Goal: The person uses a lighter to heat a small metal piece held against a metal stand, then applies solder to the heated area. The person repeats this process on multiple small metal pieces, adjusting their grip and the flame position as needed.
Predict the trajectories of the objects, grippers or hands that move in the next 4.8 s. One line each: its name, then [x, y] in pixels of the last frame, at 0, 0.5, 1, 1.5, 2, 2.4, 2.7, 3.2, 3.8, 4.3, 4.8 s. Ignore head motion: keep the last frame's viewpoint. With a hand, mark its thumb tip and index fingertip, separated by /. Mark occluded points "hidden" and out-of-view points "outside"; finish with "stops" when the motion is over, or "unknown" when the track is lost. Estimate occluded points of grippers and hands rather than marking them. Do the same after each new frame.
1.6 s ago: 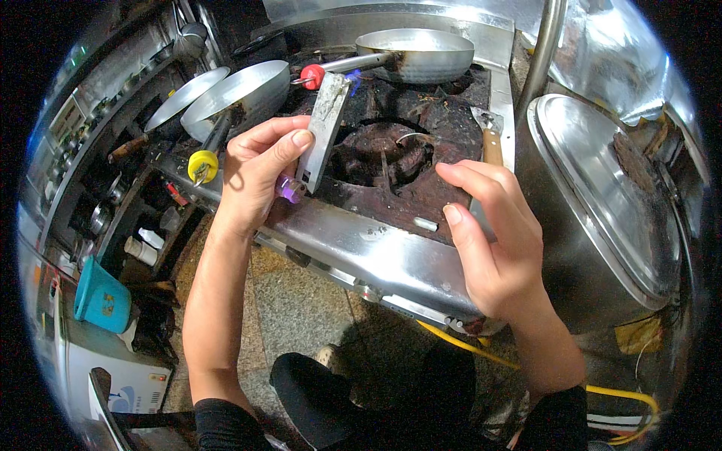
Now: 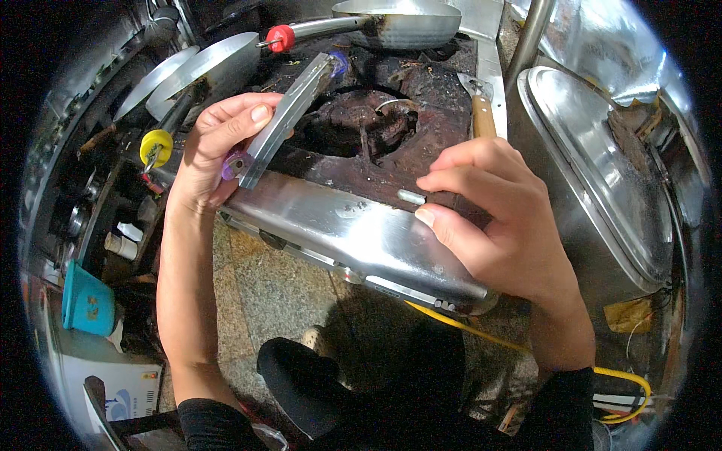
folded sheet-metal bracket: [287, 118] [287, 125] [283, 126] [289, 130] [295, 128] [298, 123] [305, 128] stops
purple lighter: [235, 166] [233, 175] [230, 175] [231, 178] [242, 181] [246, 184] [255, 188] [258, 185] [256, 185] stops
short silvery solder stick: [411, 196] [407, 199] [403, 207] [386, 68] [395, 77] [384, 82] [373, 87] [366, 91] [357, 101] [361, 96] [364, 94]
left hand: [262, 111]/[283, 102] [261, 119]/[279, 112] [258, 123]/[278, 110] [260, 130]/[274, 116] [267, 140]/[279, 113] [273, 144]/[273, 112] [283, 146]/[280, 114] stops
right hand: [451, 203]/[442, 182] [435, 206]/[431, 195] [437, 206]/[433, 196] [401, 84]/[406, 44] [413, 96]/[426, 41] [408, 100]/[413, 47] [405, 101]/[404, 46] [401, 102]/[393, 51] [399, 107]/[384, 58] [400, 106]/[387, 60] [402, 102]/[394, 55]

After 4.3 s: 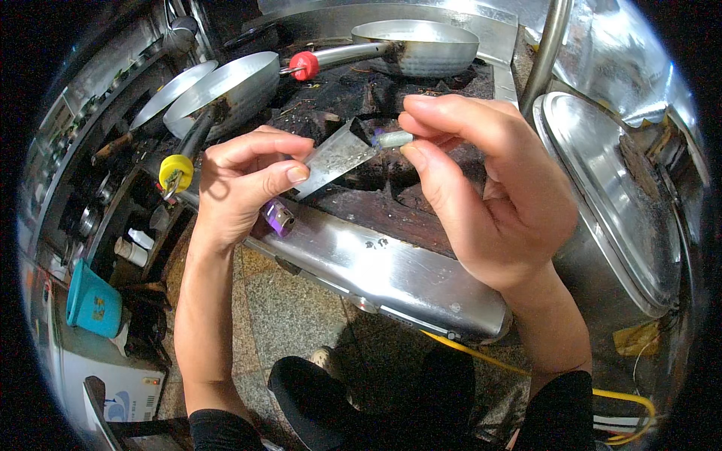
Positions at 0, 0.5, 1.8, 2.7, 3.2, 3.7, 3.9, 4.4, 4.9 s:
short silvery solder stick: [394, 139] [396, 136] [391, 138] [409, 126] [384, 143] [396, 138] [402, 134] [393, 139] [399, 136]
right hand: [429, 147]/[420, 103] [430, 142]/[427, 96] [423, 142]/[419, 99] [428, 139]/[434, 79] [413, 154]/[408, 96] [422, 152]/[422, 96] [425, 147]/[428, 93] [418, 147]/[415, 96] [421, 145]/[425, 94]

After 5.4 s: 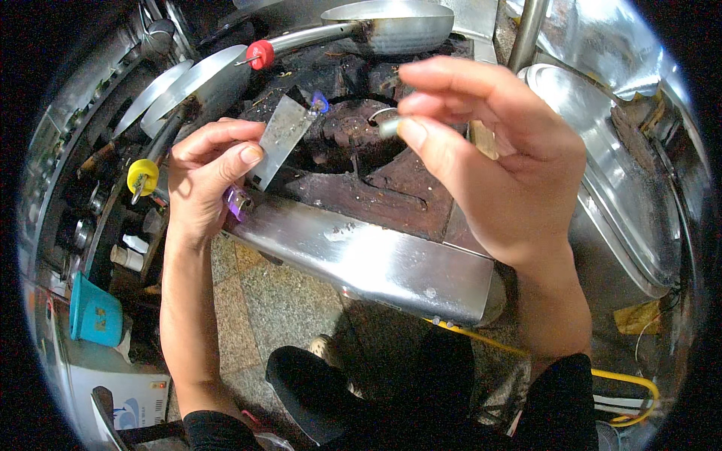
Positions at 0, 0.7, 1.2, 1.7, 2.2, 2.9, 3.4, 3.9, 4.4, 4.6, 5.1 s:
folded sheet-metal bracket: [280, 138] [277, 135] [278, 138] [281, 135] [292, 140] [306, 113] [301, 104] [290, 117] [274, 127] [275, 127] [283, 133]
purple lighter: [238, 203] [235, 200] [237, 201] [239, 192] [244, 197] [281, 173] [274, 165] [258, 171] [238, 186] [238, 183] [240, 194]
short silvery solder stick: [389, 127] [400, 210] [404, 212] [404, 212] [404, 212] [404, 212] [404, 212] [404, 212] [404, 212] [404, 212] [399, 217]
left hand: [256, 155]/[257, 131] [249, 150]/[250, 127] [256, 152]/[255, 129] [260, 148]/[258, 125] [266, 151]/[267, 127] [281, 124]/[290, 100] [275, 118]/[290, 97] [266, 126]/[283, 99] [252, 134]/[267, 107] [256, 134]/[268, 108] [260, 144]/[269, 117]
right hand: [419, 126]/[415, 73] [425, 209]/[393, 180] [423, 219]/[393, 148] [410, 209]/[402, 123] [411, 197]/[415, 113] [411, 177]/[422, 149] [297, 222]/[300, 203] [264, 214]/[270, 192] [449, 204]/[458, 179] [439, 222]/[445, 196] [424, 222]/[428, 224]

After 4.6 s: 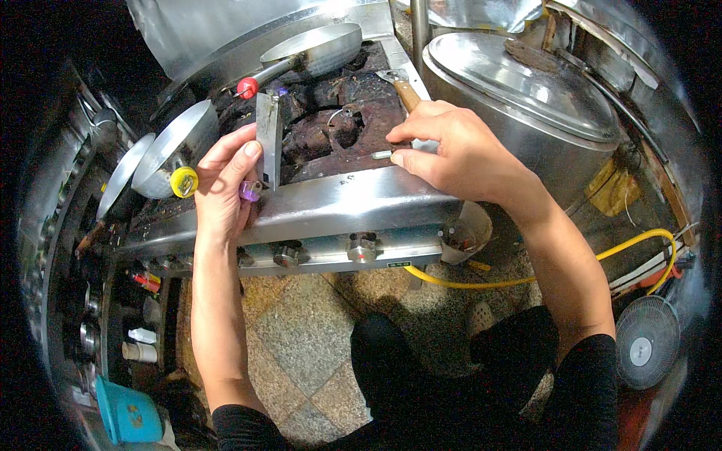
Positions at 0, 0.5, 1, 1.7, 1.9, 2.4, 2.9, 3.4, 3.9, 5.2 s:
folded sheet-metal bracket: [269, 139] [276, 140] [279, 142] [285, 140] [285, 142] [285, 144] [288, 145] [291, 144] [292, 144] [283, 143]
purple lighter: [249, 191] [255, 197] [255, 199] [264, 194] [263, 195] [262, 197] [263, 197] [266, 197] [267, 198] [260, 198]
short silvery solder stick: [382, 154] [379, 160] [378, 165] [318, 85] [313, 92] [311, 95] [309, 98] [309, 105] [310, 107] [357, 113]
left hand: [257, 146]/[258, 129] [262, 152]/[262, 133] [264, 150]/[262, 132] [271, 155]/[266, 136] [271, 156]/[266, 137] [271, 155]/[266, 137] [274, 157]/[268, 138] [276, 159]/[271, 139] [277, 159]/[272, 139] [267, 150]/[265, 134]
right hand: [406, 156]/[402, 139] [396, 156]/[399, 158] [397, 153]/[396, 160] [330, 81]/[315, 69] [328, 85]/[309, 67] [328, 86]/[307, 67] [328, 86]/[308, 69] [326, 98]/[303, 77] [325, 98]/[303, 80] [376, 105]/[365, 87]

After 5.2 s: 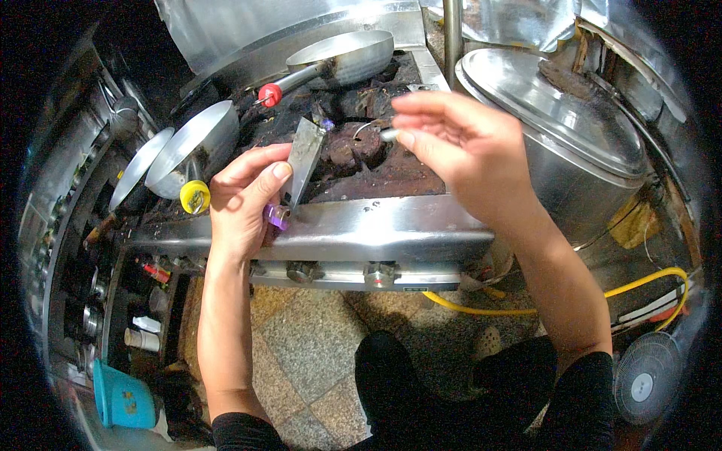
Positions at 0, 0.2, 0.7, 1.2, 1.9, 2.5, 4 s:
short silvery solder stick: [388, 135] [341, 86] [363, 117] [321, 97] [321, 114] [321, 114] hidden
right hand: [410, 128]/[398, 106] [370, 82]/[351, 51] [382, 111]/[368, 83] [341, 88]/[321, 61] [347, 101]/[325, 79] [343, 100]/[319, 80] unknown

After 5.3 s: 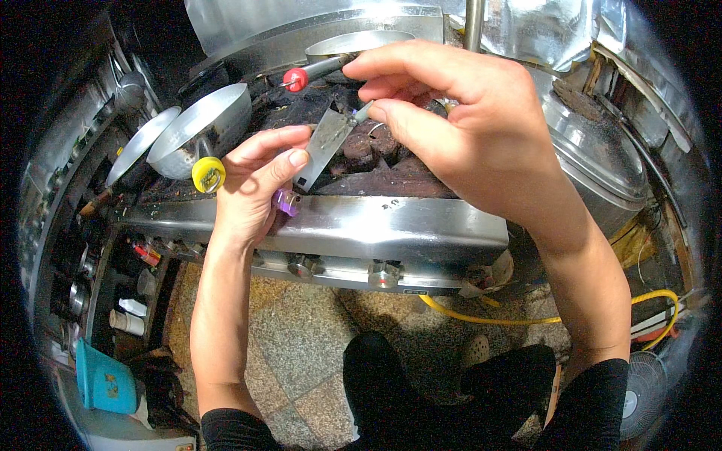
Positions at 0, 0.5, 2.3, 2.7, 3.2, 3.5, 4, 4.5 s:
folded sheet-metal bracket: [323, 148] [324, 148] [309, 164] [315, 167] [322, 171] [330, 253] [301, 334] [298, 333]
purple lighter: [285, 202] [287, 202] [263, 201] [269, 204] [276, 216] [294, 326] [325, 363] [352, 327]
short silvery solder stick: [362, 113] [360, 109] [436, 170] [438, 185] [441, 187] [441, 187] [441, 187] hidden
left hand: [305, 156]/[303, 132] [305, 156]/[302, 132] [296, 159]/[304, 149] [298, 161]/[308, 151] [308, 169]/[312, 155] [306, 271]/[305, 237] [301, 348]/[280, 332] [292, 343]/[287, 333]
right hand: [389, 102]/[365, 73] [389, 102]/[363, 70] [452, 161]/[441, 137] [464, 181]/[439, 160] [472, 173]/[454, 144] [410, 328]/[413, 309] [324, 373]/[323, 362] [355, 337]/[351, 332]

